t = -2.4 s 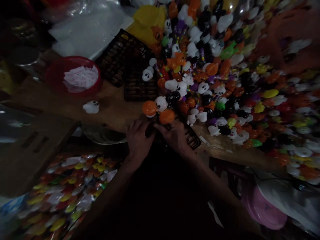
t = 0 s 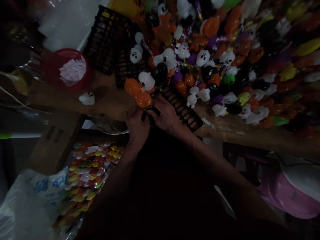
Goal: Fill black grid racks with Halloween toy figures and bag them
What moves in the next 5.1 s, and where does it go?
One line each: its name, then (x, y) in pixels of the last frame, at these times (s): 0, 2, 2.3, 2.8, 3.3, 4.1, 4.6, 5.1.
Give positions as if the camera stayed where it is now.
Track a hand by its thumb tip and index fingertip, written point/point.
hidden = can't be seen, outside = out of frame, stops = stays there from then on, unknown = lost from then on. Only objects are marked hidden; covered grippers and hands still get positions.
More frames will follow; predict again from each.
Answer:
black toy stick with white collar: (208, 72) hidden (211, 68) (180, 84) (167, 94) (165, 95) hidden hidden
right hand: (145, 110)/(147, 111) (213, 61)/(208, 66) (215, 66)/(211, 61) (163, 97)/(164, 101) (160, 102)/(164, 107) (160, 102)/(162, 106) (157, 110)/(158, 110) (228, 64)/(217, 65)

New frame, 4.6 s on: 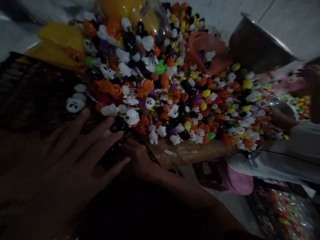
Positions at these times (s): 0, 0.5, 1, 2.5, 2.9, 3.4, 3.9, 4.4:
white ghost toy stick: (173, 112) (173, 112) hidden (137, 131) (152, 130) (127, 139) (123, 135) (116, 141)
right hand: (114, 155)/(115, 154) (168, 107)/(160, 108) (173, 84)/(178, 99) (129, 140)/(133, 141) (136, 135)/(138, 138) (127, 143)/(129, 147) (135, 143)/(132, 144) (156, 80)/(152, 82)

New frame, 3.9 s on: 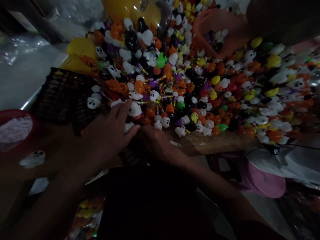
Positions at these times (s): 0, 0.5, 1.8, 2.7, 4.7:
white ghost toy stick: (129, 127) (119, 125) stops
orange toy stick with white collar: (141, 86) (141, 86) (143, 115) (130, 108) (130, 108)
white figure toy stick: (158, 124) (158, 124) hidden hidden (146, 130)
left hand: (136, 122)/(130, 101) (126, 124)/(125, 104) (127, 128)/(122, 97) (136, 122)/(140, 111) (150, 132)/(149, 123)
right hand: (141, 135)/(139, 136) (156, 75)/(153, 78) (140, 127)/(140, 127) (155, 129)/(152, 127) unknown

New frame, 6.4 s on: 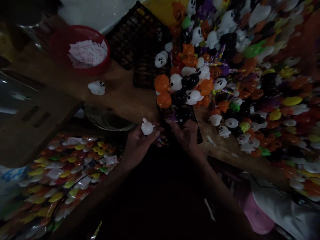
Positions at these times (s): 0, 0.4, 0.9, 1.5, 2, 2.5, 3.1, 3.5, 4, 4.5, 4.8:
white figure toy stick: (147, 127) (143, 128) (142, 127) (143, 126) (144, 126) (147, 123) (141, 129) (124, 154) (199, 124) (191, 118) (187, 114)
black toy stick with purple collar: (183, 114) (181, 114) (182, 118) (164, 129) (178, 108) (178, 114) (167, 109) (169, 112) stops
left hand: (162, 130)/(157, 125) (158, 131)/(153, 126) (156, 129)/(152, 125) (159, 128)/(153, 126) (157, 127)/(153, 124) (161, 125)/(157, 125) (160, 138)/(156, 126) (156, 147)/(150, 138) (163, 136)/(160, 117) (178, 109)/(195, 100) (176, 108)/(191, 104)

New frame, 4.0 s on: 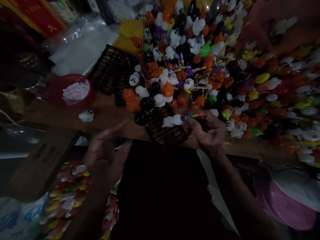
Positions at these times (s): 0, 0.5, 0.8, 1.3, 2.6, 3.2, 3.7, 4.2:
white figure toy stick: (171, 121) (165, 118) (161, 116) (155, 114) hidden hidden hidden hidden
white ghost toy stick: (189, 85) (189, 85) (189, 85) (189, 85) (175, 107) (171, 107) (164, 112) (161, 113)
left hand: (136, 138)/(127, 124) (152, 114)/(159, 103) (150, 114)/(158, 107) (150, 113)/(151, 111) (159, 107)/(158, 107) (158, 105)/(158, 105) (169, 109)/(168, 102) (173, 110)/(169, 106)
right hand: (185, 120)/(185, 120) (154, 117)/(148, 116) (183, 105)/(177, 105) (200, 80)/(192, 78) (167, 113)/(166, 119) (164, 117)/(165, 123) (163, 121)/(163, 125) (194, 97)/(189, 100)

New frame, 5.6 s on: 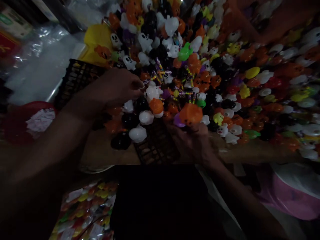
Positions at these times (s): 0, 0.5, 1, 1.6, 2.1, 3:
orange pumpkin toy stick with purple collar: (190, 115) hidden hidden (216, 98) (164, 136) (172, 115)
white spider toy stick: hidden (141, 84) (123, 69) (160, 115) hidden hidden
left hand: (139, 92)/(140, 88) (141, 86)/(136, 90) (135, 84)/(140, 68) (173, 125)/(171, 91) (139, 125)/(151, 115) (145, 125)/(147, 124)

